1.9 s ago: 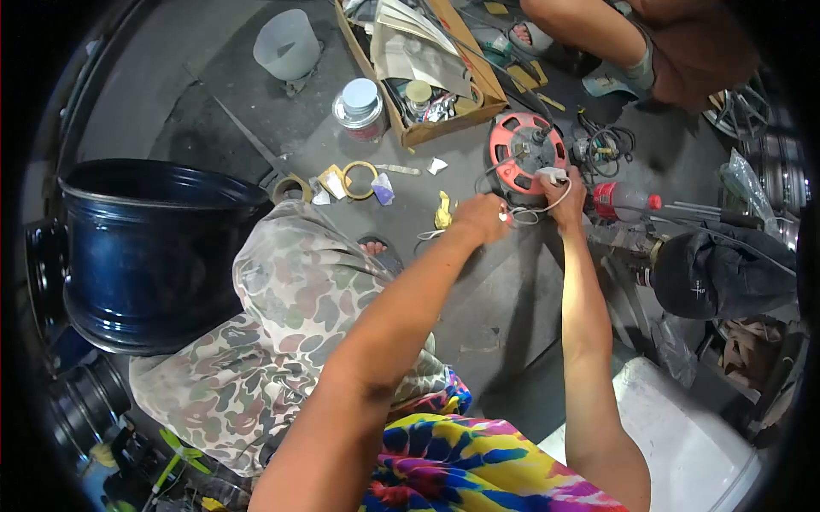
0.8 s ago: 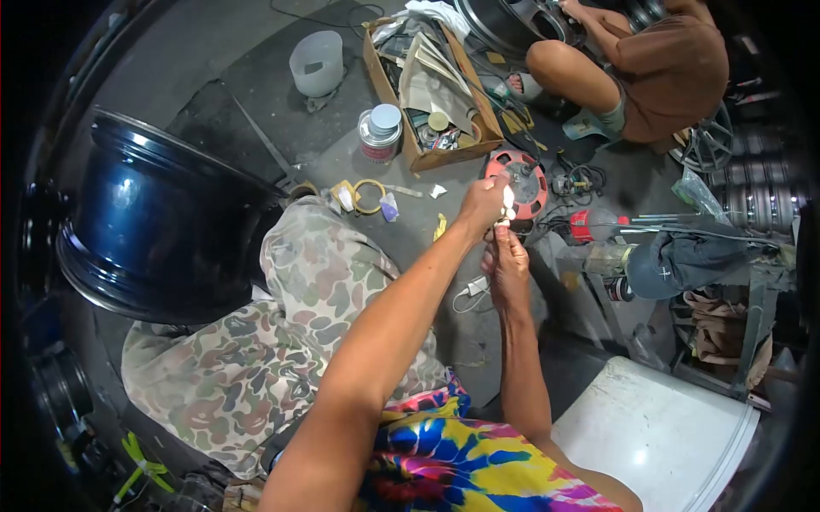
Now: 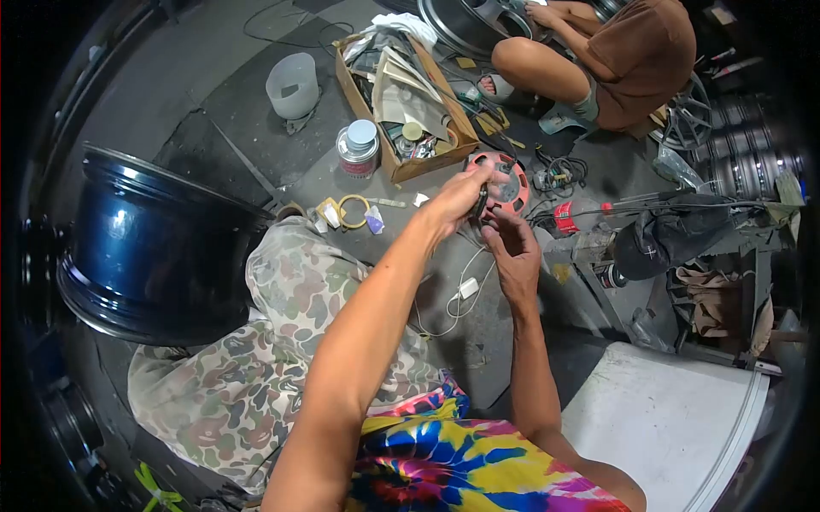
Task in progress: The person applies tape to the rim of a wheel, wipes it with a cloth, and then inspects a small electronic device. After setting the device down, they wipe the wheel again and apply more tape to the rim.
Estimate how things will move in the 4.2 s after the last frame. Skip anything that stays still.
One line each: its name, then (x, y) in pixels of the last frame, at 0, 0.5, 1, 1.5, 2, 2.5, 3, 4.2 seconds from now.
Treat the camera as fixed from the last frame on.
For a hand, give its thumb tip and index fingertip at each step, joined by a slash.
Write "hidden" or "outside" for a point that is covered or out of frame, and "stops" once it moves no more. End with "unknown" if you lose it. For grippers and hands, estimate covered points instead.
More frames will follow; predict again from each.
small black LED light with yellow panel: (482, 205) (496, 203) (494, 216) (500, 221) (512, 213) stops
left hand: (489, 159)/(505, 178) (487, 135)/(531, 171) (494, 177)/(509, 198) (512, 194)/(507, 215) (516, 190)/(518, 199) (518, 233)/(521, 193) (515, 235)/(521, 199) (527, 219)/(514, 221)
right hand: (484, 226)/(494, 207) (499, 215)/(494, 208) (484, 227)/(497, 198) (521, 216)/(515, 202) (519, 223)/(526, 196) (525, 232)/(517, 211) (537, 217)/(517, 216) (501, 234)/(524, 205)

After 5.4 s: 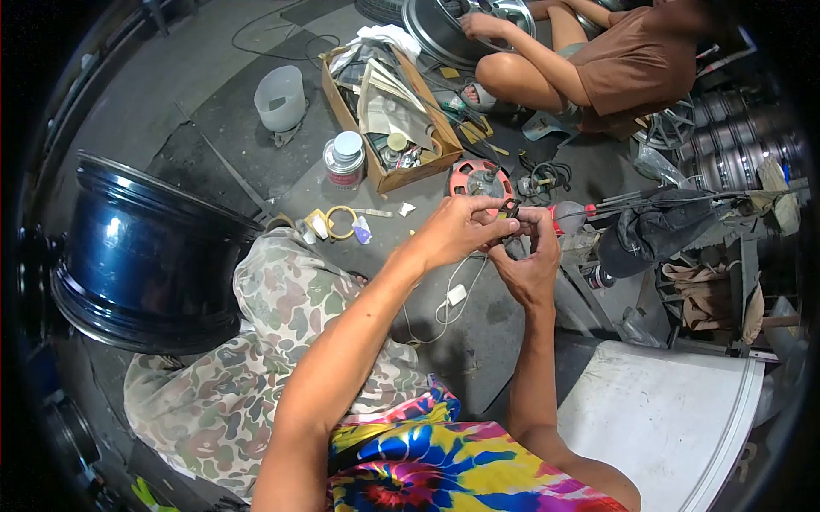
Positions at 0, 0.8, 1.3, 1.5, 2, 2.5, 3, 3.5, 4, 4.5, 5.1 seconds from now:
small black LED light with yellow panel: (506, 212) (503, 222) (498, 217) (506, 226) (505, 227) (504, 218) (501, 223) (498, 225) (331, 196) (184, 494) hidden
left hand: (511, 221)/(501, 204) (504, 233)/(505, 207) (490, 229)/(509, 187) (502, 243)/(518, 200) (499, 240)/(515, 199) (506, 230)/(515, 206) (493, 222)/(503, 210) (488, 208)/(502, 207) (318, 159)/(340, 183) (184, 480)/(190, 482) (257, 502)/(250, 492)
right hand: (489, 236)/(517, 213) (492, 242)/(516, 215) (518, 230)/(518, 210) (523, 222)/(510, 212) (520, 224)/(513, 210) (519, 232)/(526, 221) (513, 237)/(516, 225) (513, 229)/(516, 211) (422, 259)/(419, 254) (339, 195)/(331, 193) (302, 195)/(294, 200)

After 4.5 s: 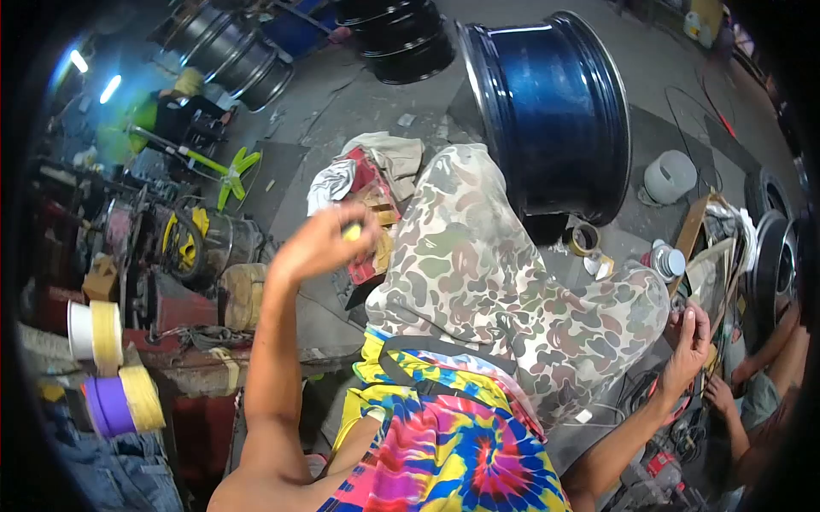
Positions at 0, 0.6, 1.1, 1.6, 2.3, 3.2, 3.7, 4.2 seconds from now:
white cloth: (331, 184) (331, 184) (331, 184) (331, 184) (331, 184) (331, 184) (331, 184) (308, 144)
left hand: (377, 232)/(372, 239) (355, 310)/(361, 300) (367, 291)/(379, 283) (388, 309)/(394, 288) (375, 314)/(376, 309) (413, 232)/(411, 213) (353, 208)/(352, 207) (277, 138)/(288, 133)
right hand: (690, 310)/(686, 301) (688, 284)/(680, 277) (657, 294)/(652, 287) (647, 292)/(642, 282) (645, 299)/(638, 293) (599, 335)/(602, 332) (599, 340)/(608, 329) (641, 317)/(654, 309)

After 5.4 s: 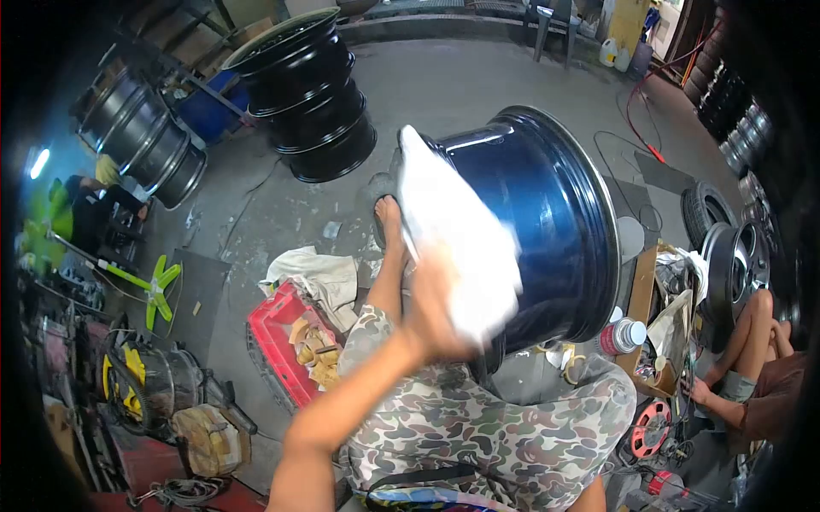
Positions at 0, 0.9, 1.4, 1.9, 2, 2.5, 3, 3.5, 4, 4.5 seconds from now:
blue six-spoke wheel rim: (528, 228) (528, 228) (528, 228) (498, 239) (496, 235) (433, 198) (467, 202) (519, 297) (492, 288) (515, 297)
white cloth: (464, 243) (441, 295) (281, 189) (320, 293) stops
wide tan tape roll: (541, 339) (541, 339) (541, 339) (547, 335) (549, 340) (598, 382) (591, 388) stops
left hand: (469, 299)/(468, 267) (484, 332)/(466, 305) (282, 204)/(276, 196) (478, 245)/(448, 227) (470, 231)/(436, 211) (383, 91)/(374, 85) (480, 100)/(465, 89) (550, 290)/(527, 257) (369, 226)/(401, 213) (394, 310)/(420, 296)
right hand: (562, 415)/(573, 404) (554, 431)/(567, 418) (561, 416)/(575, 403) (552, 342)/(567, 331) (550, 340)/(561, 332) (596, 388)/(604, 390) (625, 372)/(631, 367) (654, 343)/(623, 352) (588, 352)/(589, 367) (625, 282)/(622, 283)

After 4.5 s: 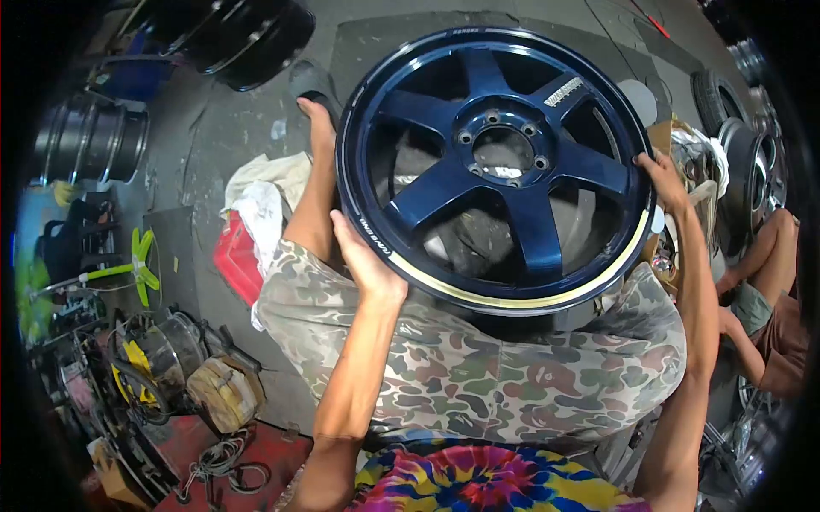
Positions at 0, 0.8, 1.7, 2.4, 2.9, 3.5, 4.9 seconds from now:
white cloth: (263, 220) (263, 220) (263, 220) (263, 220) (263, 220) (250, 232) (280, 213)
small purple sandpaper piece: hidden hidden (598, 311) (617, 313) (631, 315) (630, 278) (452, 279)
left hand: (331, 210)/(365, 184) (382, 174)/(374, 163) (439, 294)/(450, 280) (447, 291)/(455, 282) (476, 298)/(479, 290) (244, 219)/(226, 217) (264, 238)/(272, 224)
right hand: (636, 153)/(631, 155) (636, 214)/(628, 211) (600, 318)/(605, 319) (608, 317)/(609, 323) (623, 299)/(619, 302) (625, 273)/(630, 264) (447, 283)/(446, 275)

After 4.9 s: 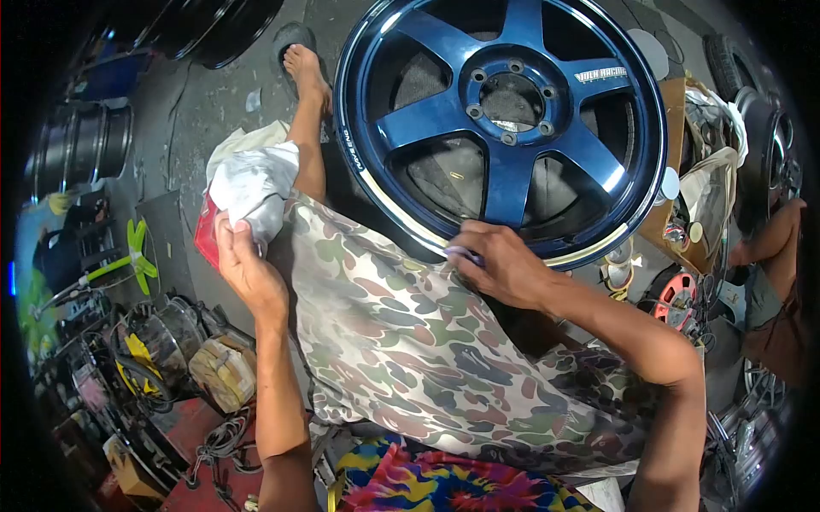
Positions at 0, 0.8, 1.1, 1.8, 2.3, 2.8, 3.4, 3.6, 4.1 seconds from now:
white cloth: (252, 189) (256, 196) (307, 207) (512, 253) (530, 257) (328, 137) (298, 137) stops
small purple sandpaper piece: (461, 253) (467, 254) (460, 239) (662, 317) hidden hidden hidden hidden hidden
round light blue lid: (669, 184) (669, 184) (669, 184) (669, 184) (669, 184) (669, 184) (661, 188) (671, 236) (649, 263)
left hand: (236, 220)/(246, 202) (223, 226)/(246, 227) (356, 231)/(353, 238) (533, 287)/(553, 279) (577, 276)/(575, 269) (338, 175)/(335, 173) (624, 198)/(668, 177) (601, 199)/(627, 175) (614, 172)/(634, 153)
right hand: (456, 258)/(455, 248) (461, 255)/(459, 246) (453, 244)/(452, 237) (654, 315)/(653, 315) (600, 326)/(608, 321) (630, 273)/(653, 254) (667, 201)/(667, 178) (662, 248)/(677, 222) (639, 269)/(656, 267)

